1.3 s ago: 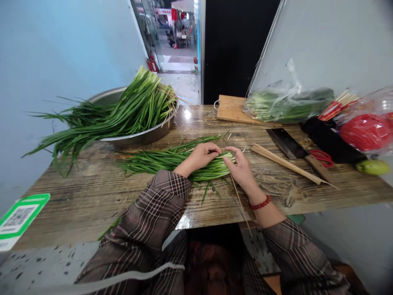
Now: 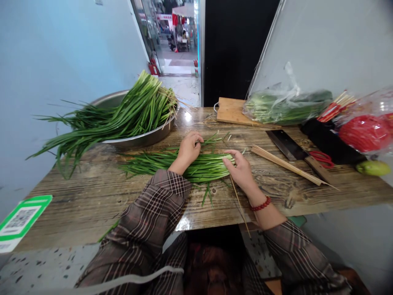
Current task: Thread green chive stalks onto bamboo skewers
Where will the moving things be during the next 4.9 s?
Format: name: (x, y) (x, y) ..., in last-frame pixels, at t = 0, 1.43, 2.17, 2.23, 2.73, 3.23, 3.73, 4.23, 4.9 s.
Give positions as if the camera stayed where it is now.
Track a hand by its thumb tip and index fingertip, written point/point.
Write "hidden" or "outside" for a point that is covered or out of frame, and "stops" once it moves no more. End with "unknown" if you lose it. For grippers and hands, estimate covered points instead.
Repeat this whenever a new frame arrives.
single green chive stalk: hidden hidden hidden hidden (213, 140) (208, 132) (170, 108) (200, 156) hidden
left hand: (197, 144)/(204, 143) (216, 150)/(220, 151) (212, 145)/(216, 144) (211, 142)/(213, 141) (212, 141)/(213, 140) (208, 120)/(206, 118) (182, 75)/(179, 75) (219, 150)/(219, 151) (218, 151)/(219, 152)

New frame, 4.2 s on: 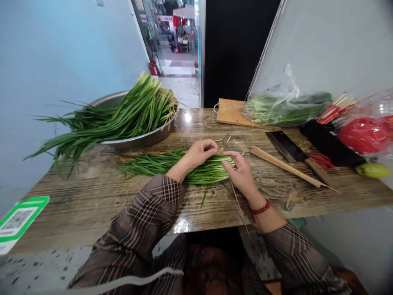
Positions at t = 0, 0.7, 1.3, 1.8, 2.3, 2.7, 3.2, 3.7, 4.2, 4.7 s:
bamboo skewer: (236, 198) (236, 197) (236, 197) (235, 197) (236, 199) (236, 198) (236, 198) (236, 197) (236, 196) (242, 158)
left hand: (218, 151)/(218, 152) (218, 152)/(219, 153) (220, 152)/(219, 155) (199, 140)/(201, 140) (220, 152)/(220, 154) (220, 153)/(219, 154) (220, 153)/(219, 155) (220, 156)/(219, 157) (220, 158)/(221, 160) (214, 149)/(215, 152)
right hand: (224, 162)/(224, 155) (224, 162)/(223, 155) (224, 162)/(222, 156) (223, 162)/(222, 156) (223, 162)/(221, 156) (223, 162)/(221, 155) (223, 162)/(221, 156) (222, 164)/(223, 150) (223, 163)/(224, 155) (233, 162)/(229, 151)

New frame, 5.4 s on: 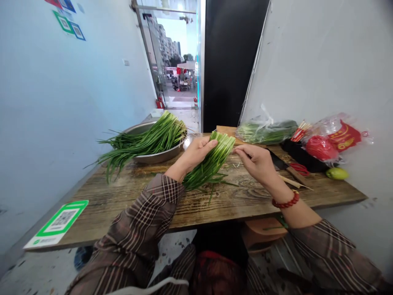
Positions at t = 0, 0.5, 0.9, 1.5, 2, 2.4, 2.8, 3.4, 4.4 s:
bamboo skewer: (258, 161) (260, 161) (258, 164) (238, 145) (237, 184) (238, 231) (238, 230) (227, 208) (228, 207)
row of skewered green chives: (206, 166) (209, 170) (207, 171) (201, 162) (188, 164) (191, 213) (193, 212) (196, 189) (192, 192)
small bunch of loose green chives: (206, 180) (206, 180) (206, 180) (206, 180) (206, 180) (206, 180) (204, 171) (218, 148) (212, 159)
left hand: (220, 141)/(214, 151) (224, 144)/(209, 154) (225, 156)/(224, 150) (220, 149)/(214, 122) (191, 168)/(199, 138) (194, 197)/(194, 181) (194, 179)/(197, 174) (210, 145)/(212, 142) (208, 175)/(208, 177)
right hand: (237, 152)/(232, 155) (236, 151)/(232, 157) (237, 151)/(234, 155) (220, 120)/(219, 124) (232, 138)/(224, 144) (224, 189)/(220, 192) (224, 189)/(220, 192) (223, 169)/(217, 171) (218, 174)/(216, 177)

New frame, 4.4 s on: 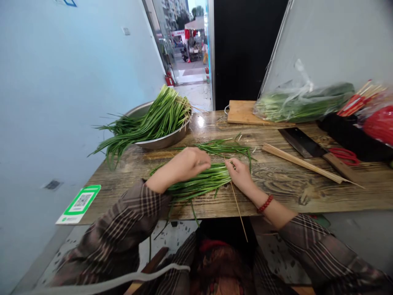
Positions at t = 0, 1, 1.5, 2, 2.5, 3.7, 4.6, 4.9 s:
bamboo skewer: (236, 201) (240, 189) (242, 186) stops
row of skewered green chives: (195, 183) (206, 174) stops
left hand: (211, 167)/(212, 168) (217, 143)/(219, 142) (217, 146)/(220, 145) (217, 146)/(218, 149) (222, 147)/(222, 150) stops
right hand: (226, 163)/(224, 166) (231, 153)/(227, 156) (230, 152)/(227, 154) (231, 153)/(226, 154) (231, 153)/(226, 151) (231, 153)/(226, 151) (230, 153)/(229, 148) (230, 153)/(232, 141)

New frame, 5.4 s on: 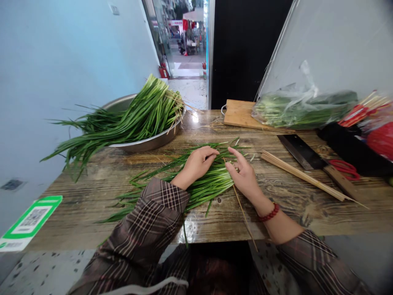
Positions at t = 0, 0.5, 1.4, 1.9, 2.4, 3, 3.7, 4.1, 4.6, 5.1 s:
left hand: (215, 156)/(221, 156) (216, 157)/(222, 157) (212, 156)/(215, 155) (196, 149)/(199, 149) (214, 163)/(217, 160) (213, 155)/(215, 155) (217, 156)/(214, 159) (218, 158)/(215, 161) (219, 159)/(216, 159) (219, 156)/(215, 160)
right hand: (227, 164)/(228, 149) (227, 164)/(227, 149) (227, 168)/(225, 167) stops

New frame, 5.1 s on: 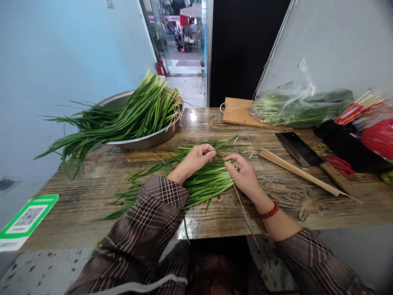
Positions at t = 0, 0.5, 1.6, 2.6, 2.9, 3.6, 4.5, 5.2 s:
left hand: (218, 153)/(214, 158) (219, 154)/(216, 158) (220, 157)/(218, 158) (217, 151)/(218, 157) (217, 155)/(221, 149) (220, 155)/(222, 160) (221, 159)/(224, 160) (190, 138)/(194, 141)
right hand: (226, 164)/(224, 162) (226, 164)/(224, 162) (226, 163)/(224, 156) (227, 163)/(226, 160) (227, 163)/(226, 159) (227, 163)/(226, 159) (226, 162)/(228, 153) (225, 165)/(225, 163)

